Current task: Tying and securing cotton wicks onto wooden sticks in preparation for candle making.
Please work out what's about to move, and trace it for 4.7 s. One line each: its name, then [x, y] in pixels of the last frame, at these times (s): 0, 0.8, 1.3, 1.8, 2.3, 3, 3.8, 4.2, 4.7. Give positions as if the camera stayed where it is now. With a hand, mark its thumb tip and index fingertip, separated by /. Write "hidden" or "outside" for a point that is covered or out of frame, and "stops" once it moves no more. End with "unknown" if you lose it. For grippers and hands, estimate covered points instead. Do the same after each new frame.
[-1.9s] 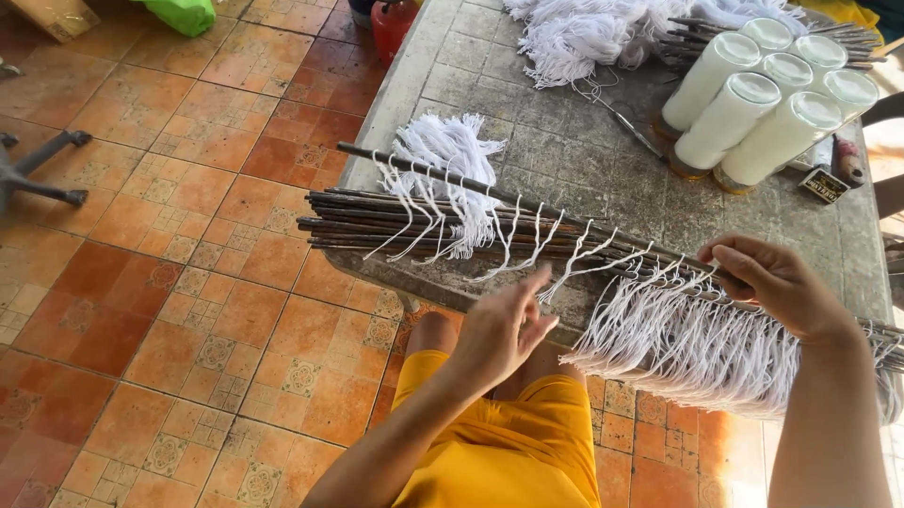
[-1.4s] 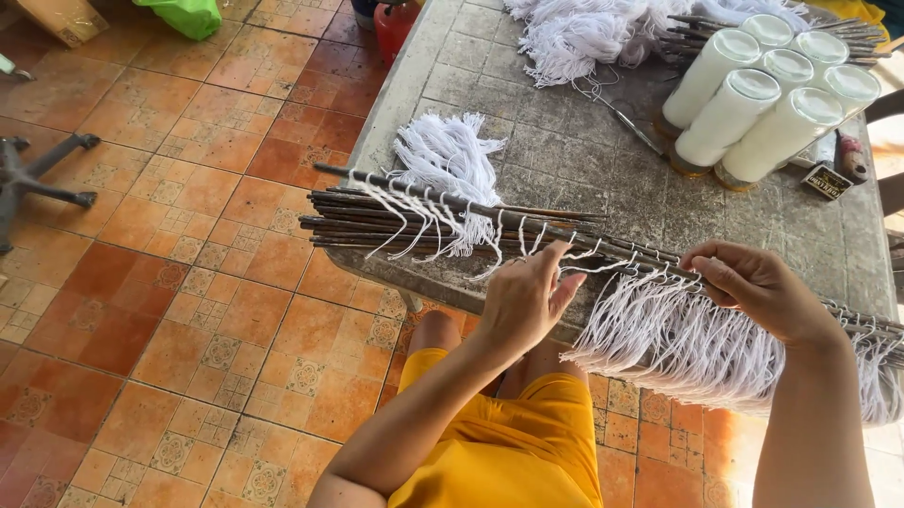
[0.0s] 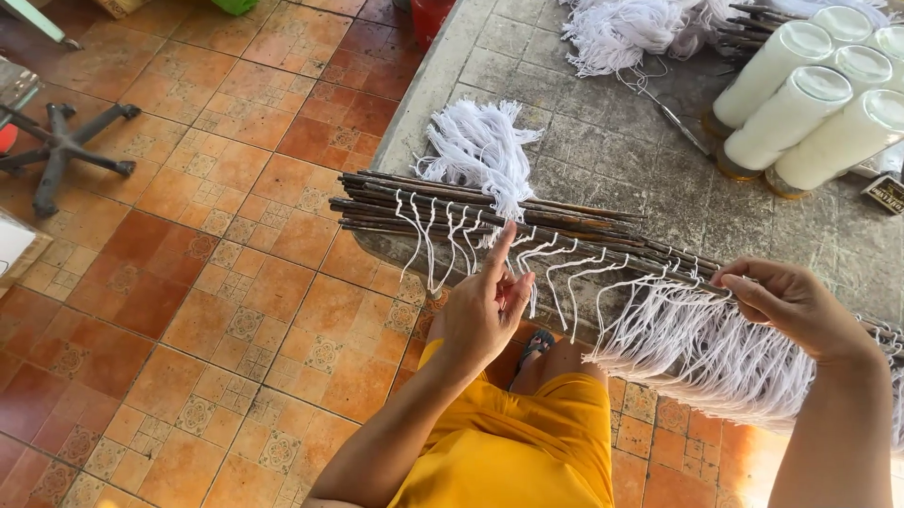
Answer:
wooden stick with white cotton wicks: [548, 237] [547, 238] [547, 238] [547, 239] [598, 274] [694, 300] [698, 285] [745, 293] [770, 311]
left hand: [529, 281]/[507, 230] [494, 258]/[463, 213] [472, 253]/[444, 214] [450, 243]/[422, 203] [429, 235]/[439, 206] [510, 252]/[525, 241] [511, 250]/[518, 246] [545, 265]/[554, 259] [566, 273]/[575, 267]
right hand: [732, 287]/[709, 290] [741, 288]/[715, 292] [737, 289]/[716, 292] [739, 289]/[717, 292] [808, 328]/[776, 335] [843, 362]/[850, 335] [899, 333]/[899, 323] [624, 361]/[645, 301] [588, 342]/[638, 278]

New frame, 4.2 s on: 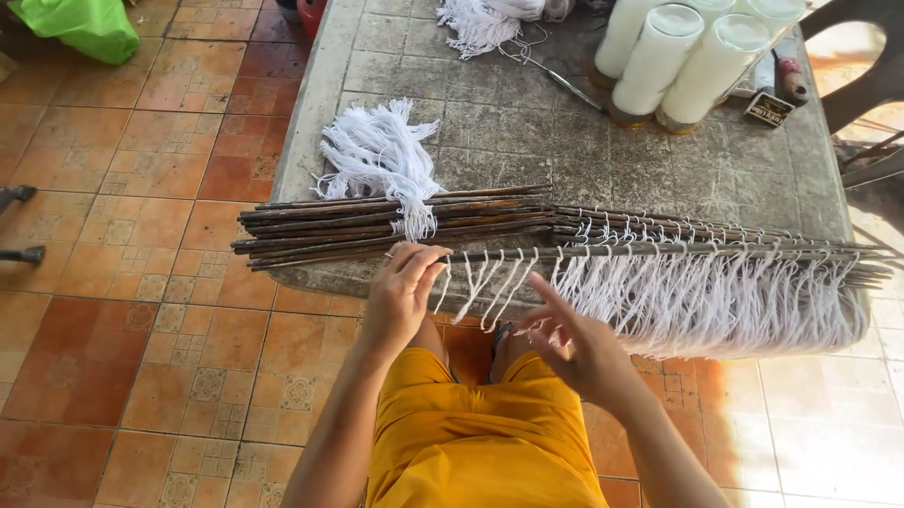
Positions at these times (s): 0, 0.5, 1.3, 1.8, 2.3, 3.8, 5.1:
wooden stick with white cotton wicks: [621, 250] [644, 263] [667, 268] [717, 279] [821, 335] [719, 245] hidden
wooden stick with white cotton wicks: hidden hidden hidden hidden hidden [398, 225] [344, 175]
left hand: [439, 266]/[447, 257] [459, 269]/[467, 260] [470, 270]/[479, 261] [513, 273]/[521, 266] [598, 288]/[606, 279] [419, 232]/[419, 218] [559, 344]/[557, 340]
right hand: [540, 340]/[540, 278] [500, 330]/[526, 258] [570, 316]/[639, 277] [719, 329]/[796, 321] outside [627, 218]/[644, 198] [551, 291]/[544, 270]

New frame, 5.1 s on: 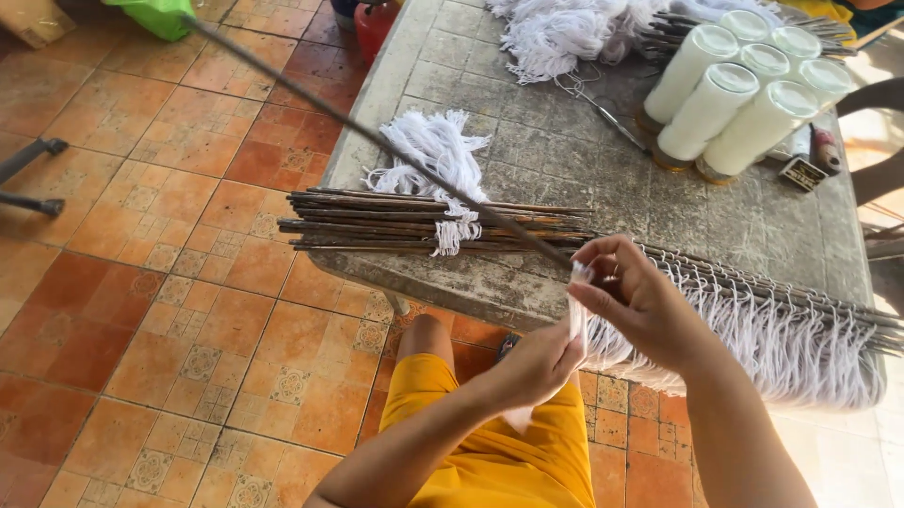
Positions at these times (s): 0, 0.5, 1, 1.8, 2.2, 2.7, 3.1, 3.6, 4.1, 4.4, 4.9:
wooden stick with white cotton wicks: [403, 155] [432, 163] [432, 179] [418, 178] [428, 191] [424, 202] [432, 206] [436, 215] [447, 224] [456, 216] [479, 213]
left hand: [582, 350]/[579, 348] [551, 308]/[550, 278] [561, 277]/[559, 271] [561, 282]/[556, 278] [557, 281]/[551, 280] [560, 288]/[550, 291] [525, 270]/[524, 269] [571, 291]/[572, 274] [588, 311]/[587, 288] [568, 286]/[573, 286] [511, 260]/[517, 253]
right hand: [588, 293]/[582, 273] [595, 282]/[589, 279] [592, 290]/[585, 276] [571, 283]/[568, 274] [574, 287]/[569, 280] [564, 290]/[563, 276] [577, 292]/[573, 289] [584, 301]/[582, 289] [595, 310]/[587, 307] [602, 304]/[598, 304] [617, 304]/[607, 301]

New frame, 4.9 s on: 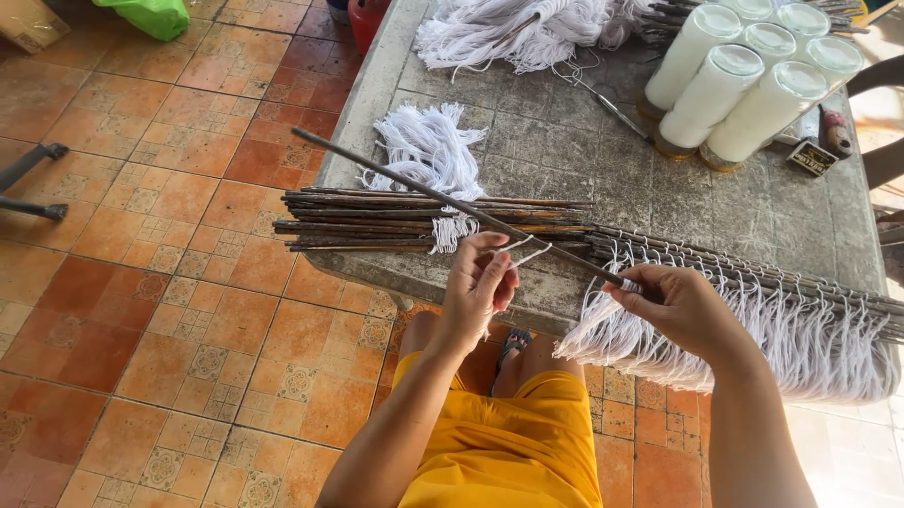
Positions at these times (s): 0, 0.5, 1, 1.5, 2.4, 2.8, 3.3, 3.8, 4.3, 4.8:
wooden stick with white cotton wicks: [473, 212] [479, 209] [476, 210] [474, 226] [527, 248] [531, 233] [430, 215] [428, 224] [424, 222] [448, 228]
left hand: [507, 260]/[513, 253] [511, 263]/[499, 257] [492, 256]/[500, 247] [506, 259]/[474, 217] [372, 211]/[384, 181] [414, 258]/[428, 266] [565, 332]/[565, 297] [538, 295]/[541, 294] [558, 306]/[559, 311] [451, 254]/[465, 257]
right hand: [617, 302]/[607, 299] [621, 300]/[611, 292] [615, 298]/[606, 292] [612, 304]/[605, 298] [668, 334]/[654, 318] [670, 329]/[667, 317] [590, 305]/[592, 313] [584, 304]/[583, 301] [570, 301]/[565, 292] [589, 303]/[598, 311]

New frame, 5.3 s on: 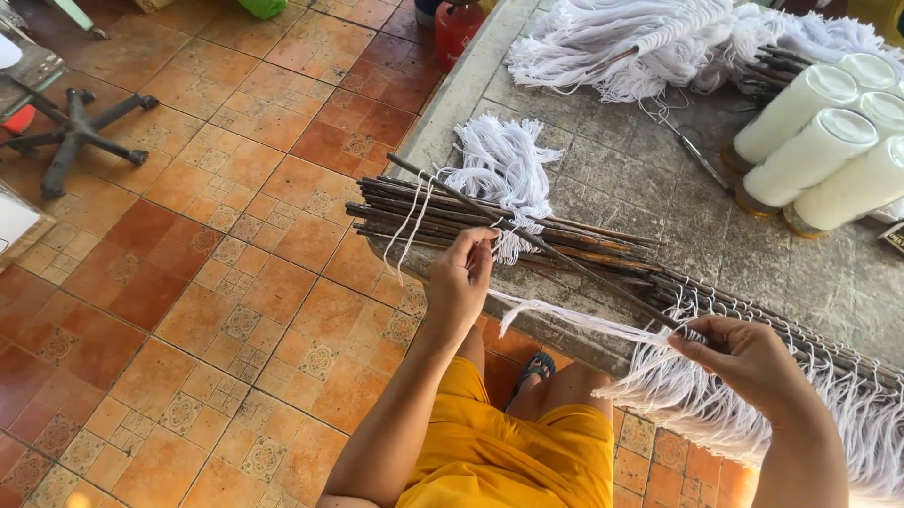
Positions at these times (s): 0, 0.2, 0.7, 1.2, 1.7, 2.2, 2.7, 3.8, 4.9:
wooden stick with white cotton wicks: [544, 247] [545, 253] [553, 261] [555, 243] [477, 217] [506, 240] [522, 251] [536, 242] [480, 228]
left hand: [489, 247]/[494, 238] [501, 248]/[490, 228] [444, 220]/[453, 212] [447, 304]/[449, 317] [615, 348]/[616, 317] [496, 261]/[507, 268] [431, 233]/[445, 229] [447, 265]/[462, 251] [587, 324]/[586, 326]
right hand: [674, 347]/[672, 349] [673, 348]/[671, 351] [682, 358]/[680, 359] [684, 347]/[682, 353] [624, 329]/[628, 333] [642, 340]/[648, 348] [654, 347]/[661, 355] [668, 344]/[669, 347] [621, 332]/[627, 337]

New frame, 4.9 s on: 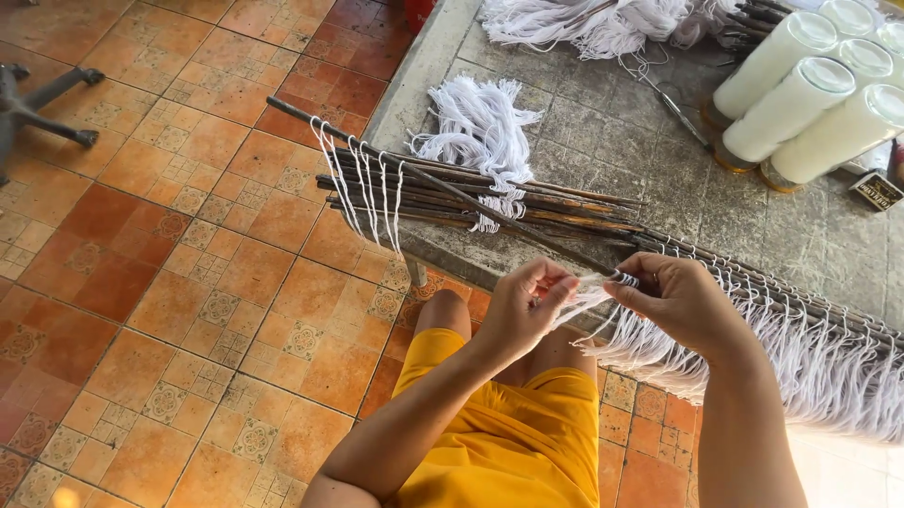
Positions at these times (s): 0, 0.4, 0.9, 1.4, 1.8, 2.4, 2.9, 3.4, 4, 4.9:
wooden stick with white cotton wicks: [458, 193] [489, 204] [491, 207] [488, 205] [488, 203] [462, 209] [487, 212] [473, 203] [479, 205] [482, 178]
left hand: [571, 287]/[571, 289] [449, 221]/[463, 221] [418, 212]/[429, 210] [439, 219]/[443, 217] [427, 214]/[425, 204] [586, 294]/[592, 286] [451, 228]/[469, 225] [511, 260]/[519, 246] [471, 227]/[487, 224] [542, 337]/[527, 353]
right hand: [606, 294]/[611, 298] [631, 301]/[634, 304] [629, 300]/[633, 305] [625, 294]/[630, 301] [626, 296]/[632, 301] [605, 301]/[604, 300] [620, 299]/[629, 305] [607, 294]/[614, 302] [614, 298]/[624, 309] [619, 282]/[623, 287]

